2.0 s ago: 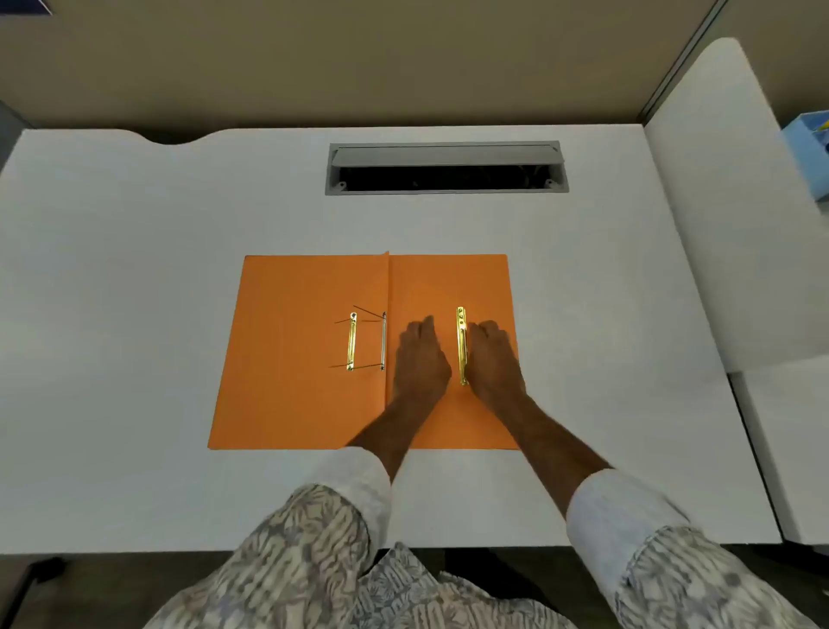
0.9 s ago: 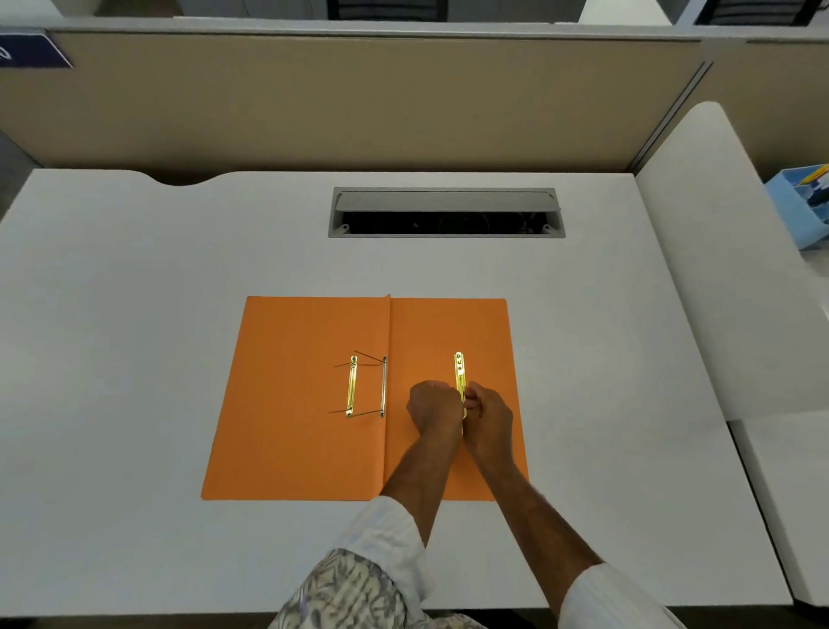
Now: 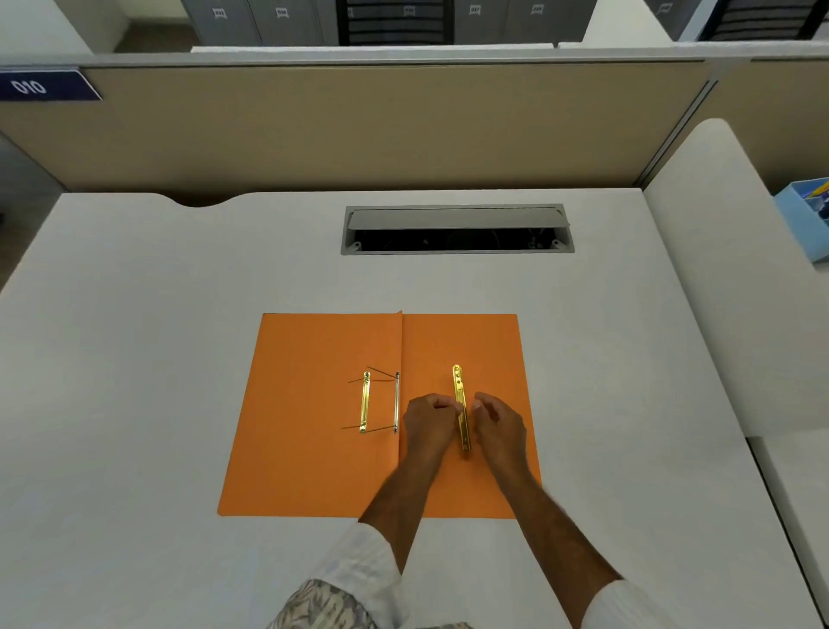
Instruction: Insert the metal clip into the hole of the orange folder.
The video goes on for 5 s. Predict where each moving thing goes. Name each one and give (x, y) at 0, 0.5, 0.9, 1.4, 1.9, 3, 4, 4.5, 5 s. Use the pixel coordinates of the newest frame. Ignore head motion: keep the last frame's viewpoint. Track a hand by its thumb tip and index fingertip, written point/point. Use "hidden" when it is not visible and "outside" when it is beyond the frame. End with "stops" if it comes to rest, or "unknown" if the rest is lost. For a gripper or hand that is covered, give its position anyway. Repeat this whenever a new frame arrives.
gold metal clip bar: (461, 410) (384, 384) (358, 377) (365, 385) (369, 383) (368, 382) (370, 383) (373, 385) (384, 392)
left hand: (453, 414)/(465, 410) (388, 396)/(388, 388) (362, 388)/(363, 380) (367, 397)/(368, 384) (367, 396)/(368, 380) (370, 390)/(366, 378) (374, 391)/(366, 378) (376, 392)/(370, 380) (391, 398)/(383, 390)
right hand: (480, 403)/(476, 396) (386, 390)/(384, 391) (370, 374)/(371, 359) (378, 371)/(372, 367) (381, 372)/(373, 369) (377, 422)/(376, 420) (382, 422)/(378, 415) (381, 419)/(380, 414) (393, 383)/(398, 389)

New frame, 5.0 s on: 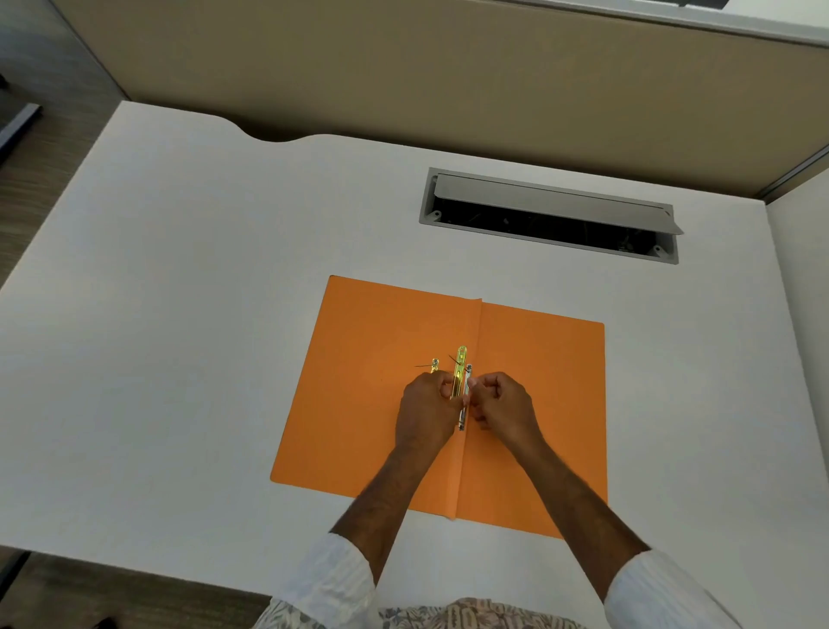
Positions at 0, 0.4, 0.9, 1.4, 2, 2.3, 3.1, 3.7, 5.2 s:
gold metal clip bar: (457, 386) (460, 395) (463, 398) (467, 402) stops
left hand: (468, 397)/(459, 386) (449, 394)/(464, 397) (447, 405)/(462, 396) (452, 417)/(459, 432) (446, 436)/(456, 437) (453, 446)/(459, 442) (469, 449)/(473, 453) (456, 439)/(455, 454) (481, 357)/(477, 355)
right hand: (470, 380)/(472, 386) (460, 379)/(473, 391) (457, 393)/(471, 398) (462, 399)/(478, 393) (464, 416)/(468, 398) (465, 425)/(469, 398) (461, 432)/(472, 401) (459, 428)/(477, 375) (456, 426)/(473, 374)

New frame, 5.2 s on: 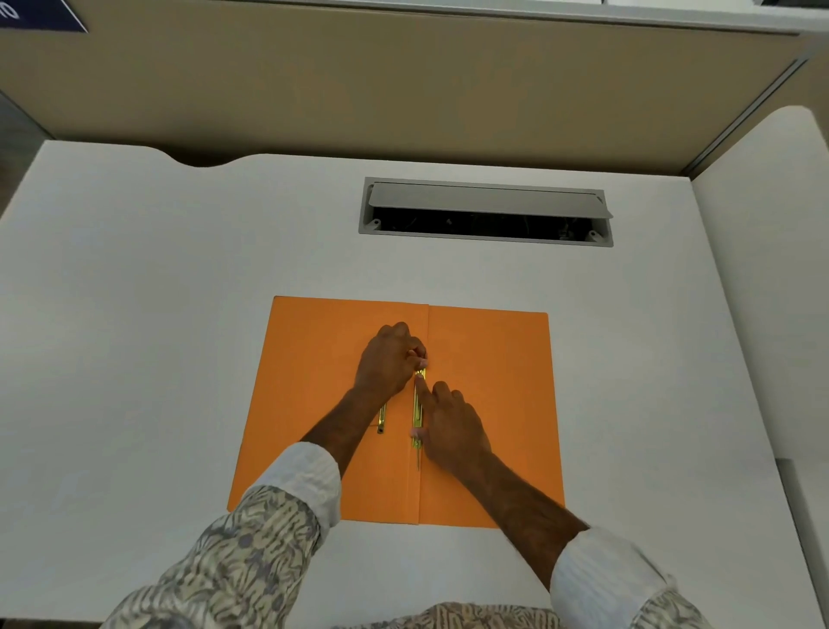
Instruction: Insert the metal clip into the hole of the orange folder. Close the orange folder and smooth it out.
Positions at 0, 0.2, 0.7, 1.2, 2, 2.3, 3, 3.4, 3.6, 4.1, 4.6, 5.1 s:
orange folder: (405, 409) (405, 409) (405, 409) (411, 409) (413, 437) (451, 448) (510, 427) (486, 421) (489, 423) (453, 412) (312, 368) (284, 267)
left hand: (426, 360)/(423, 358) (426, 361)/(423, 358) (390, 351)/(381, 353) (257, 450)/(231, 459) (254, 451)/(261, 450) (361, 458)/(366, 450) (610, 472)/(588, 415) (586, 463)/(568, 427) (579, 462)/(563, 422) (479, 497)/(465, 456) (316, 429)/(308, 407) (275, 314)/(262, 283)
right hand: (408, 431)/(421, 377) (409, 432)/(422, 377) (409, 431)/(422, 374) (408, 431)/(421, 376) (448, 451)/(438, 419) (516, 489)/(514, 467) (571, 508)/(576, 458) (586, 507)/(599, 451) (600, 501)/(596, 456) (501, 514)/(505, 470) (344, 492)/(358, 434) (307, 333)/(317, 293)

